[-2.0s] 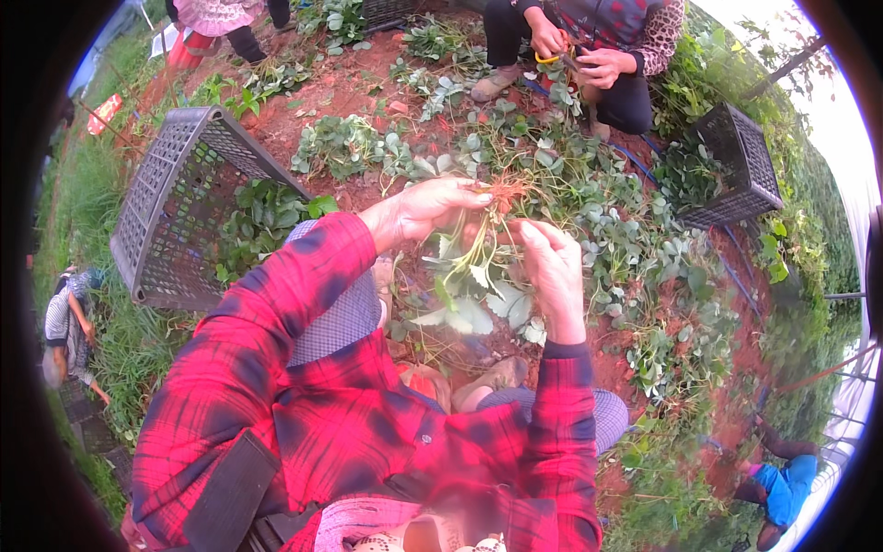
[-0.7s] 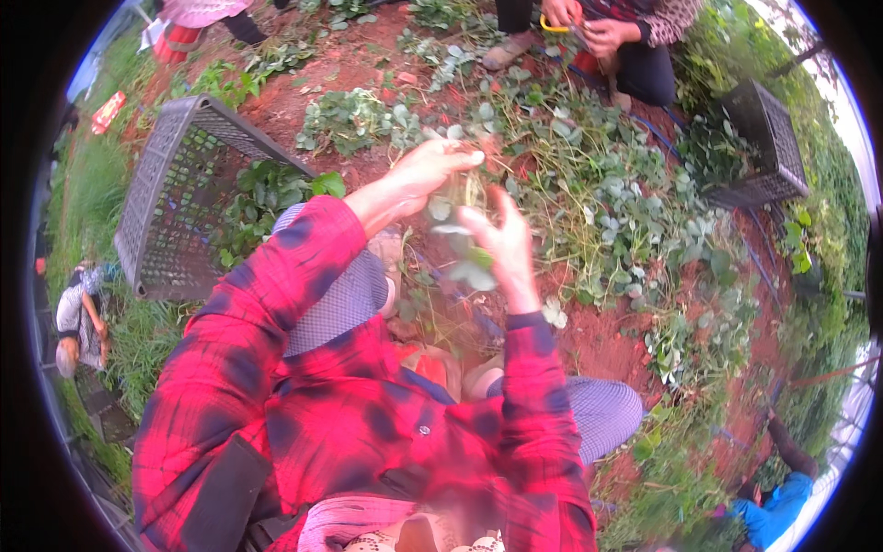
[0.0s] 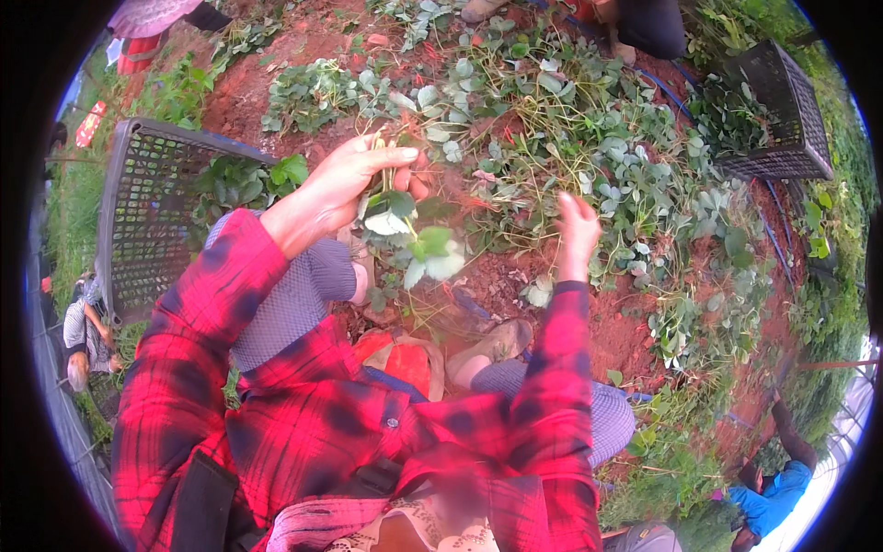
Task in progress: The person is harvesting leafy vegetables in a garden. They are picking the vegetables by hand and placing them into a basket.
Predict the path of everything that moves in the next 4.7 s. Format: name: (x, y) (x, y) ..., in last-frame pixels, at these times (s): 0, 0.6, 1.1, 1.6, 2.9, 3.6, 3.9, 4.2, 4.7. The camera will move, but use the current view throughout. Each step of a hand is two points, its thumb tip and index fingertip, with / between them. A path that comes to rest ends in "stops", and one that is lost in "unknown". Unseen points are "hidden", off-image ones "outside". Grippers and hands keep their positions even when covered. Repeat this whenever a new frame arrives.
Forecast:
bunch of strawberry seedlings with roots: (400, 200) (427, 211) (437, 210) (436, 208) (450, 216) (460, 239) (457, 224) (449, 187) (427, 183)
tangle of green weeds and runners: (559, 172) (559, 172) (560, 196) (636, 195) (702, 390) (539, 207) (561, 187) (620, 221) (657, 443)
left hand: (415, 151)/(415, 159) (451, 178)/(449, 187) (464, 176)/(465, 181) (453, 164)/(459, 163) (478, 180)/(478, 176) (502, 195)/(513, 195) (490, 187)/(499, 181) (463, 143)/(469, 137) (443, 143)/(440, 140)
right hand: (566, 196)/(572, 198) (551, 207)/(584, 179) (571, 230)/(581, 220) (647, 232)/(657, 216) (723, 404)/(725, 387) (553, 229)/(555, 210) (560, 213)/(564, 196) (627, 239)/(632, 225) (634, 440)/(637, 432)

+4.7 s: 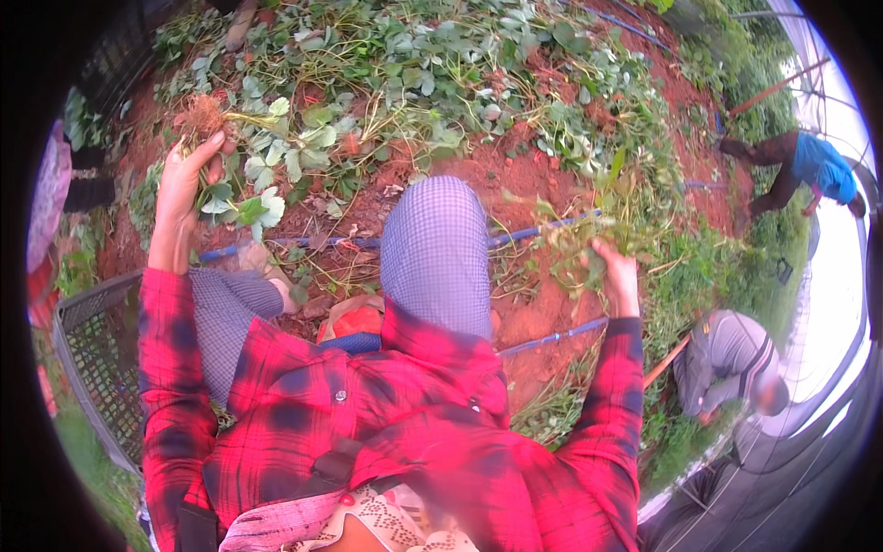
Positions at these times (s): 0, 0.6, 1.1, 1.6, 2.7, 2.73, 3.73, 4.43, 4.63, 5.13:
bunch of strawberry seedlings with roots: (232, 166) (261, 192) (212, 169) (254, 180) (226, 253) (226, 254) (285, 307) (274, 328) (217, 293) (229, 267)
left hand: (221, 132)/(222, 133) (268, 151)/(275, 154) (213, 129)/(215, 136) (246, 141)/(244, 140) (207, 204)/(206, 208) (208, 204)/(207, 208) (291, 287)/(289, 270) (261, 306)/(272, 257) (181, 258)/(192, 231) (210, 236)/(217, 234)
right hand: (598, 243)/(598, 235) (505, 171)/(508, 157) (341, 113)/(349, 107) (281, 166)/(286, 150) (376, 171)/(386, 155) (370, 163)/(378, 150) (359, 256)/(361, 246) (318, 267)/(323, 273) (337, 219)/(341, 203) (244, 270)/(238, 262)

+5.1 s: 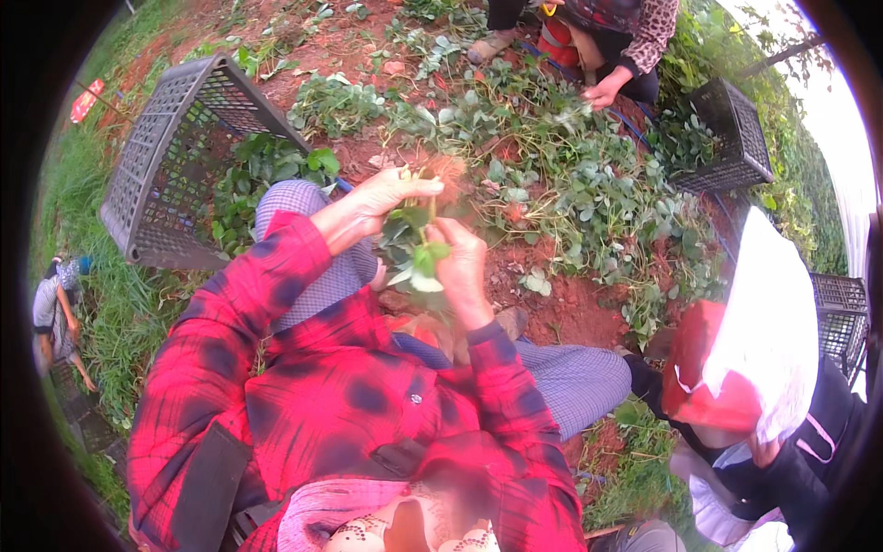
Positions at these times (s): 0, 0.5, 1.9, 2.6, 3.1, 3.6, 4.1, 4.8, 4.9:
bunch of strawberry seedlings with roots: (425, 218) (457, 164) (474, 185) (465, 202) (441, 214) (466, 187) (473, 148) (489, 155) (488, 156)
left hand: (438, 186)/(436, 188) (473, 160)/(467, 161) (497, 193)/(492, 180) (485, 188)/(492, 185) (474, 214)/(467, 209) (481, 172)/(477, 175) (494, 135)/(476, 143) (503, 153)/(484, 157) (505, 153)/(488, 156)
right hand: (431, 231)/(430, 221) (537, 228)/(538, 221) (506, 186)/(502, 190) (539, 192)/(562, 167) (487, 240)/(475, 248) (480, 261)/(475, 263) (500, 253)/(505, 245) (568, 275)/(569, 277) (589, 296)/(591, 297)

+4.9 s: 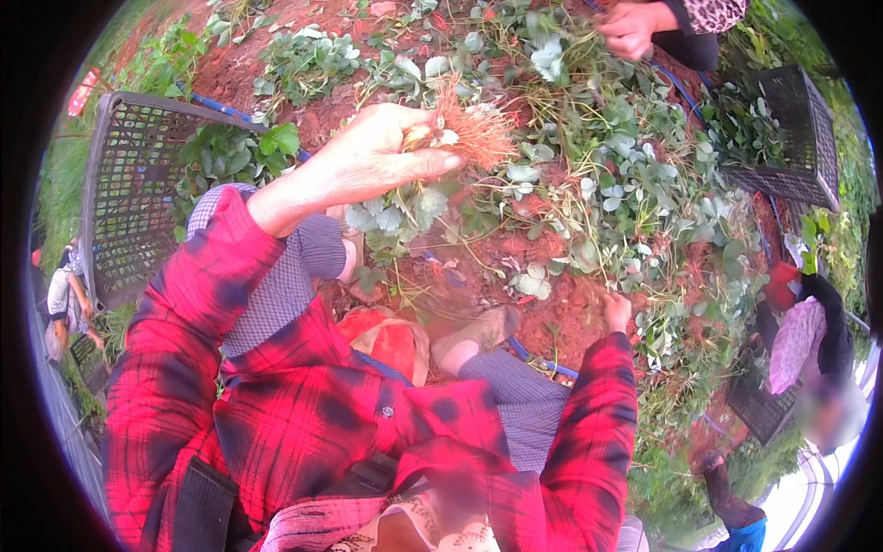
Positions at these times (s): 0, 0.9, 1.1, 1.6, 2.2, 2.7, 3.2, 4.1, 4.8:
bunch of strawberry seedlings with roots: (430, 166) (441, 186) (444, 193) (426, 196) (442, 183) (448, 174) (448, 154) (400, 158) (427, 202)
leafy strawberry plant with dark roots: hidden hidden hidden hidden hidden (551, 196) (644, 210) (537, 243) (539, 258)
left hand: (458, 162)/(436, 162) (462, 165)/(452, 161) (464, 167)/(457, 162) (455, 165)/(447, 162) (459, 164)/(457, 153) (471, 180)/(470, 166) (479, 160)/(466, 151) (431, 127)/(436, 123) (468, 186)/(478, 166)
right hand: (604, 295)/(606, 296) (477, 462)/(475, 460) (458, 473)/(457, 471) (538, 417)/(541, 415) (621, 309)/(622, 307) (567, 190)/(565, 184) (681, 213)/(682, 197) (582, 219)/(588, 234) (596, 239)/(594, 262)

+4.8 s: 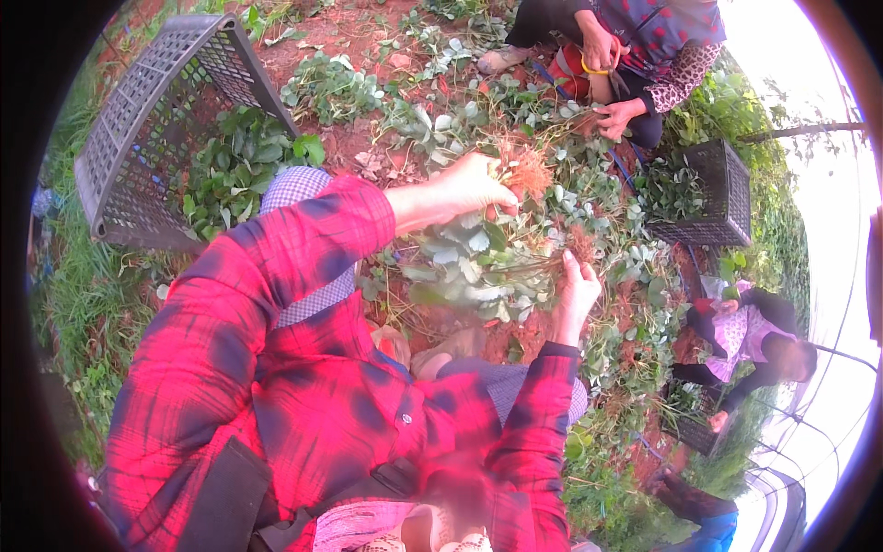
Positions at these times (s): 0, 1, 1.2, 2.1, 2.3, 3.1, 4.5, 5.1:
bunch of strawberry seedlings with roots: (483, 210) (494, 228) (493, 230) (477, 232) (471, 234) (457, 214) (470, 215) (430, 178)
left hand: (516, 202)/(518, 193) (522, 216)/(523, 203) (520, 216)/(521, 204) (505, 198)/(518, 174) (500, 199)/(513, 177) (482, 169)/(495, 152) (490, 172)/(508, 147) (448, 125)/(465, 101)
right hand: (569, 253)/(568, 268) (547, 245)/(551, 235) (537, 241)/(541, 235) (511, 221)/(511, 206) (520, 226)/(518, 221) (566, 239)/(563, 238) (533, 242)/(532, 235) (544, 292)/(538, 293)

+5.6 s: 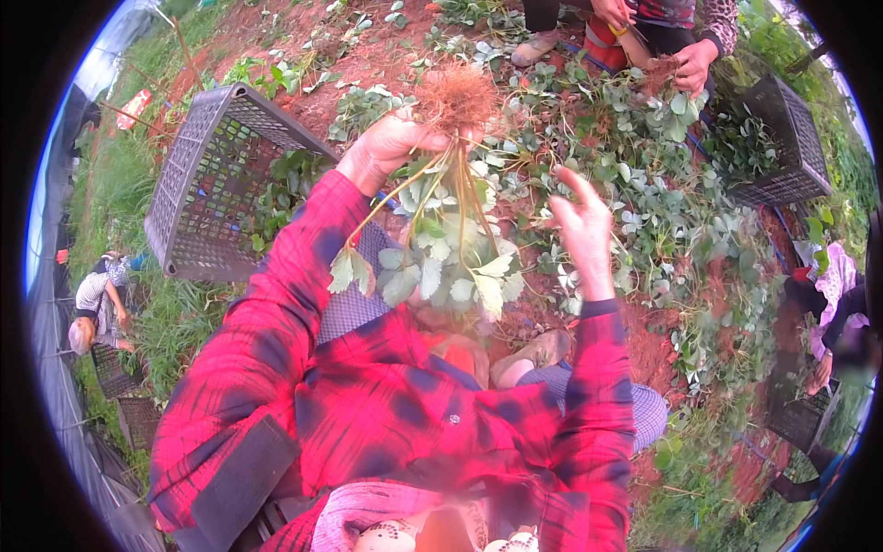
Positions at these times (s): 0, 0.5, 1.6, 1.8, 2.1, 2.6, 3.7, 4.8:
bunch of strawberry seedlings with roots: (448, 193) (470, 189) (501, 197) (479, 175) (464, 144) (501, 194) (520, 233) (481, 198)
leafy strawberry plant with dark roots: hidden hidden hidden (553, 220) (580, 256) (577, 243) hidden hidden
left hand: (437, 145)/(472, 107) (475, 133)/(496, 99) (513, 150)/(519, 143) (500, 149)/(506, 139) (487, 132)/(489, 122) (530, 174)/(536, 159) (538, 186)/(547, 177) (502, 142)/(509, 140)
right hand: (561, 203)/(569, 175) (531, 205)/(533, 199) (530, 178)/(526, 170) (570, 189)/(563, 180) (611, 227)/(604, 214) (599, 221)/(598, 218) (572, 198)/(573, 190) (603, 261)/(607, 259)

